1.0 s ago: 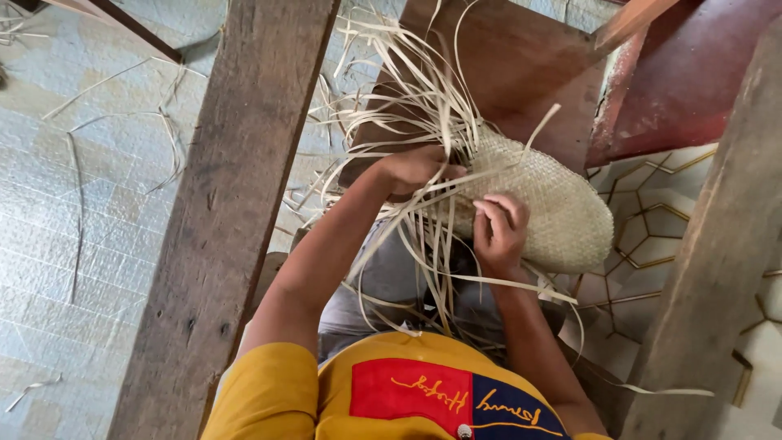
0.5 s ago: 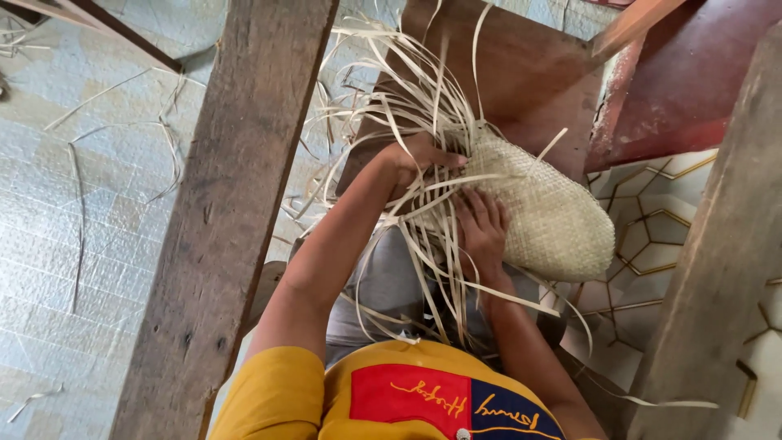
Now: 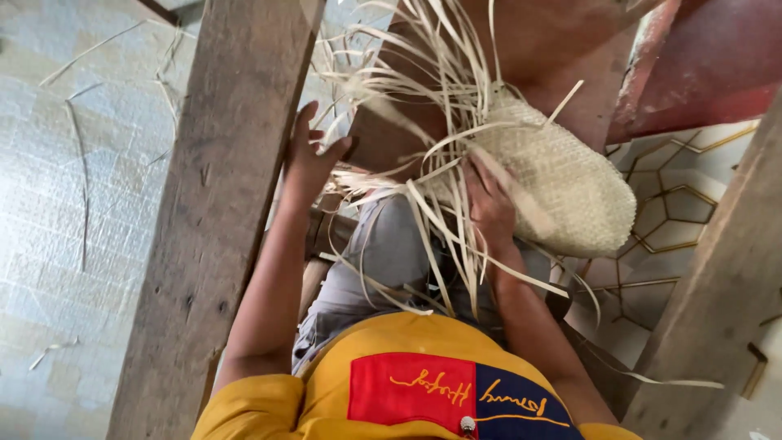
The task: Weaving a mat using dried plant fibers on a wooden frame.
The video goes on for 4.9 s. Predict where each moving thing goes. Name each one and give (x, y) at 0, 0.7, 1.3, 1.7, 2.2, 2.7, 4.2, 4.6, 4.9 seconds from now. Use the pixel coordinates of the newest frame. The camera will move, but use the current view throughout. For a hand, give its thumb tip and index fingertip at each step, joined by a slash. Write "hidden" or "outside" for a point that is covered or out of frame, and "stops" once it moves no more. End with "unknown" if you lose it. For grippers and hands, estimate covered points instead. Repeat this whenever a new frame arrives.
woven straw mat with loose fiber ends: (540, 175) (534, 184) (534, 189) (535, 200) (525, 189) (531, 185) (557, 196) (546, 192) (537, 191)
left hand: (356, 140)/(326, 110) (399, 180)/(403, 176) (406, 187)/(404, 184) (408, 185)/(405, 184) (407, 182)/(405, 179) (419, 184)/(416, 178) (429, 192)/(428, 188) stops
right hand: (466, 180)/(466, 161) (468, 176)/(470, 162) (473, 172)/(472, 163) (422, 187)/(416, 182) (394, 175)/(396, 172) (485, 182)/(517, 151) (443, 185)/(438, 181) (435, 177)/(428, 179) (436, 221)/(436, 222)

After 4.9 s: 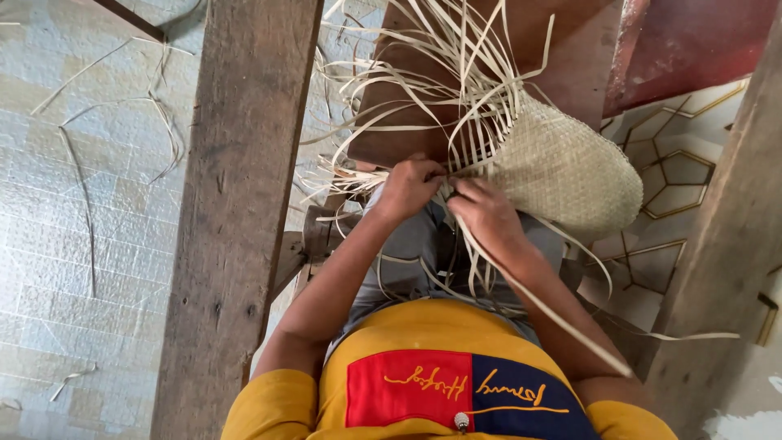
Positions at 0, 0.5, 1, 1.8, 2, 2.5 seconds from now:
woven straw mat with loose fiber ends: (547, 164) (558, 170) (558, 172) (561, 168) stops
left hand: (443, 180)/(444, 173) (441, 182)/(446, 174) (440, 180)/(444, 174) (411, 186)/(411, 187) (411, 185)/(412, 182) (400, 183)/(401, 187)
right hand: (452, 203)/(452, 205) (454, 207)/(447, 209) (484, 176)/(492, 161) (495, 162)/(520, 128) (492, 150)/(526, 121) (494, 144)/(537, 117)

